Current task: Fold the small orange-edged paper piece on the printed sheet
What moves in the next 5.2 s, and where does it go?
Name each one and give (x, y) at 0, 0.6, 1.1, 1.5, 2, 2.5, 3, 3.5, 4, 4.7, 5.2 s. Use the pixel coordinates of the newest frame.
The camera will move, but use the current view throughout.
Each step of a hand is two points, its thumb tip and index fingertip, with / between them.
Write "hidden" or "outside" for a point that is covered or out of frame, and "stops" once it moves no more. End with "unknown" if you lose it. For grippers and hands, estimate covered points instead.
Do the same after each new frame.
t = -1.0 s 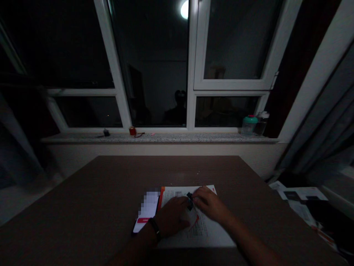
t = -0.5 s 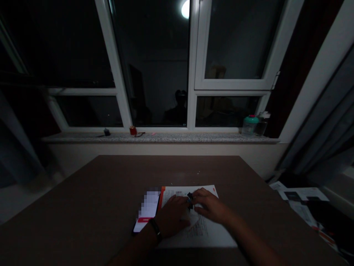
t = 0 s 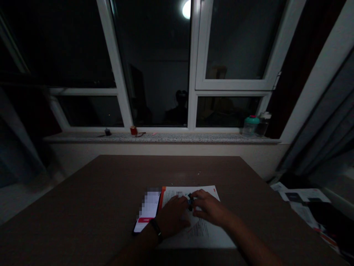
right hand: (195, 214)/(192, 211) (195, 216)/(191, 211) (196, 207)/(190, 201) (196, 209)/(188, 199) (197, 209)/(189, 201) (196, 208)/(189, 202) (196, 210)/(188, 204) (197, 210)/(189, 204) (198, 209)/(190, 204) (196, 209)/(189, 203) (198, 205)/(191, 200)

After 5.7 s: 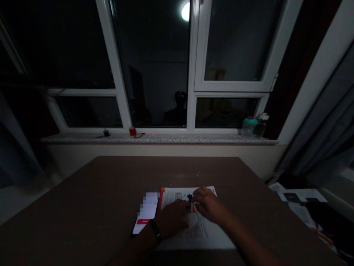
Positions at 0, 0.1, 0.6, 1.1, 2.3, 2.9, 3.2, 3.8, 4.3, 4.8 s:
left hand: (187, 229)/(194, 214) (188, 228)/(194, 215) (187, 228)/(193, 215) (187, 228)/(194, 215) (188, 230)/(195, 214) (188, 228)/(195, 215) (191, 233)/(196, 215) (189, 237)/(198, 214) (190, 234)/(197, 215) (183, 227)/(192, 205)
right hand: (200, 206)/(191, 204) (200, 206)/(192, 205) (199, 209)/(191, 207) (202, 209)/(194, 210) (198, 212)/(196, 214) (199, 227)/(195, 212) (198, 206)/(195, 200) (195, 208)/(190, 198) (204, 199)/(198, 194) (201, 204)/(199, 202)

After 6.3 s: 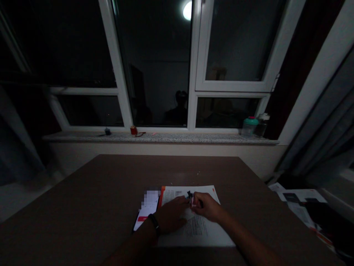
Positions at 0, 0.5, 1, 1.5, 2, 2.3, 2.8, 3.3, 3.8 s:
left hand: (184, 224)/(195, 207) (184, 224)/(195, 207) (185, 225)/(193, 213) (184, 224)/(192, 215) (184, 224)/(192, 214) (184, 225)/(193, 210) (187, 229)/(195, 222) stops
right hand: (194, 210)/(198, 207) (194, 211)/(198, 208) (194, 203)/(197, 202) (195, 209)/(198, 206) (194, 204)/(197, 203) (194, 199)/(196, 200) (196, 206)/(197, 206) (197, 200)/(198, 201) (198, 194)/(199, 196)

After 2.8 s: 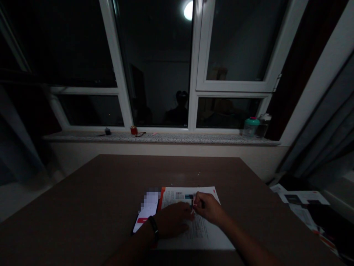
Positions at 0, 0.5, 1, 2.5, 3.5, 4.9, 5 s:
left hand: (187, 231)/(195, 223) (188, 231)/(195, 223) (187, 232)/(194, 222) (185, 228)/(193, 204) (185, 227)/(195, 208) (185, 226)/(193, 214) (185, 226)/(193, 214)
right hand: (196, 208)/(198, 207) (197, 201)/(198, 203) (199, 195)/(200, 197) (197, 204)/(199, 205) (197, 213)/(200, 213) (197, 213)/(197, 209) (197, 213)/(197, 209)

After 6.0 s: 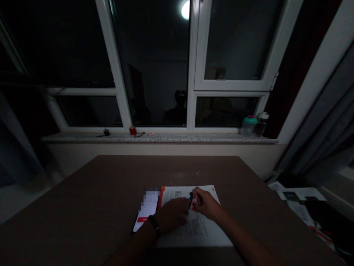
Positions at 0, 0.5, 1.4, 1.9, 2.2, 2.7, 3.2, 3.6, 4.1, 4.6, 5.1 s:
left hand: (185, 224)/(192, 209) (184, 225)/(192, 211) (184, 224)/(191, 210) (185, 226)/(196, 210) (185, 229)/(193, 217) (191, 234)/(198, 215) (188, 222)/(187, 221) (183, 215)/(193, 213) (182, 206)/(187, 215) (178, 210)/(184, 206) (182, 220)/(188, 203)
right hand: (196, 204)/(195, 201) (197, 211)/(195, 205) (195, 201)/(197, 200) (197, 214)/(198, 212) (196, 210)/(197, 208) (197, 195)/(197, 196) (200, 200)/(202, 200) (205, 201)/(203, 199) (201, 211)/(190, 203) (196, 215)/(191, 212) (194, 209)/(192, 208)

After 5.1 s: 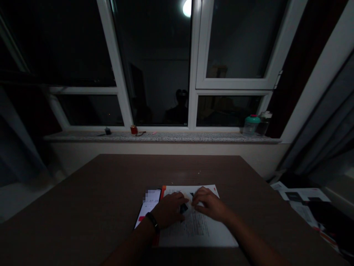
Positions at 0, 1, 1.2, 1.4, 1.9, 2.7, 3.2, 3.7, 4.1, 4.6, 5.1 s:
left hand: (184, 220)/(190, 203) (188, 229)/(196, 210) (188, 229)/(197, 211) (187, 229)/(197, 210) (186, 227)/(194, 206) (187, 228)/(193, 206) (187, 228)/(193, 211) (187, 229)/(191, 218) (187, 229)/(192, 212) (187, 231)/(193, 213) (187, 233)/(191, 219)
right hand: (195, 209)/(194, 208) (197, 198)/(194, 193) (197, 197)/(197, 199) (200, 202)/(197, 204) (199, 209)/(191, 200) (196, 212)/(188, 196) (194, 208)/(187, 196) (193, 205)/(188, 198) stops

